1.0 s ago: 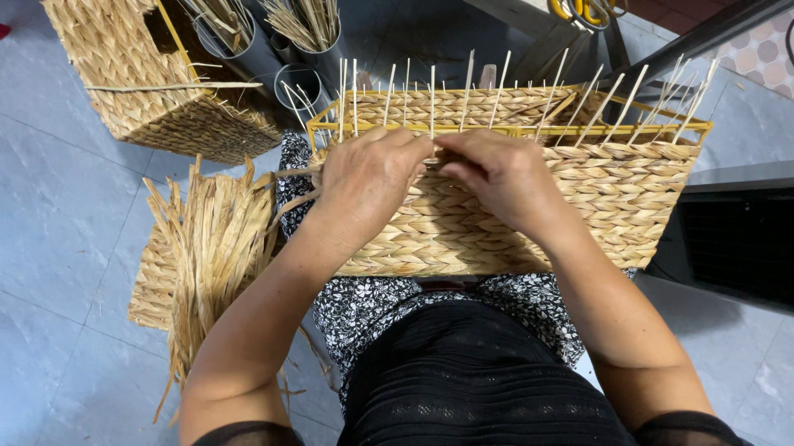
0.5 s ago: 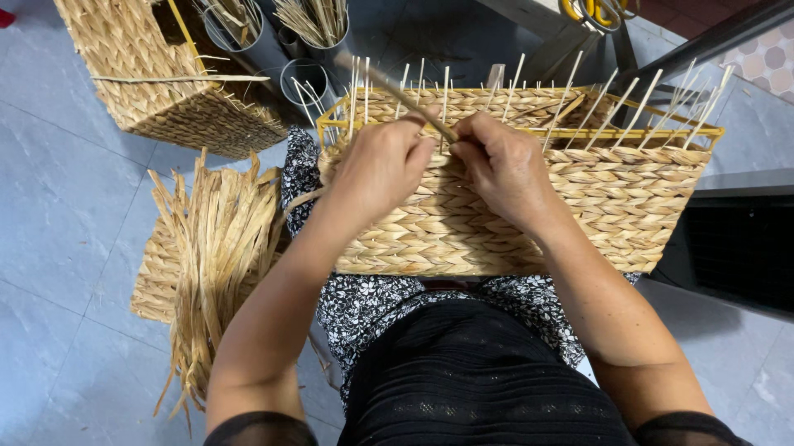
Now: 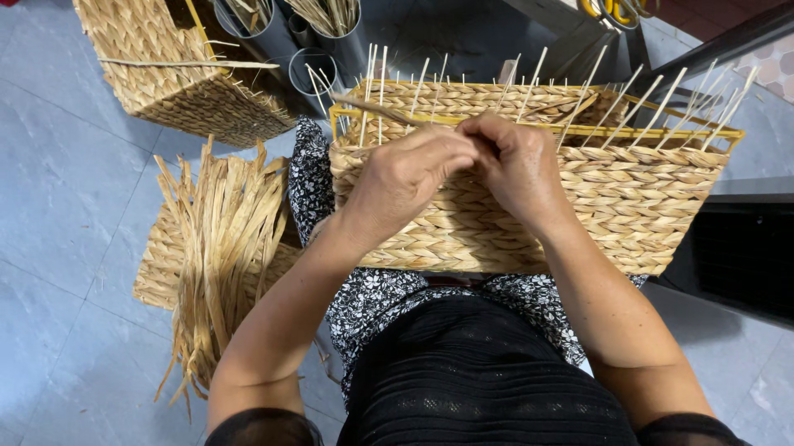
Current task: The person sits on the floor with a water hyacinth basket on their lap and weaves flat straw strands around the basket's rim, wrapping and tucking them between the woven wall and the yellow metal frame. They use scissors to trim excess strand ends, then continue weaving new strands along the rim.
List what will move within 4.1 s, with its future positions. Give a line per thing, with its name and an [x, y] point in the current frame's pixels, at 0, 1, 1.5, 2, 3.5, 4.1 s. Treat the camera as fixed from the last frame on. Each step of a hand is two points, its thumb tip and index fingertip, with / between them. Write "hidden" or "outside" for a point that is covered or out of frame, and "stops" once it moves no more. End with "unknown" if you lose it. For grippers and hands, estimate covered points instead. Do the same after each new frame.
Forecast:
darker straw weaving strand: [391, 115] [374, 148] stops
flat tapered straw weaving strand: [343, 183] [391, 177] [391, 177] [391, 177] hidden hidden
loose pale straw strand: hidden hidden hidden hidden [218, 193] [333, 196]
left hand: [470, 163]/[473, 152] [242, 143]/[237, 132] [242, 193]/[225, 188] [240, 190]/[226, 180] [372, 166]/[396, 153] [444, 209]/[459, 172]
right hand: [467, 139]/[465, 130] [528, 132]/[526, 118] [566, 150]/[565, 151] [559, 159]/[558, 157] [531, 189]/[540, 168] [476, 202]/[479, 198]

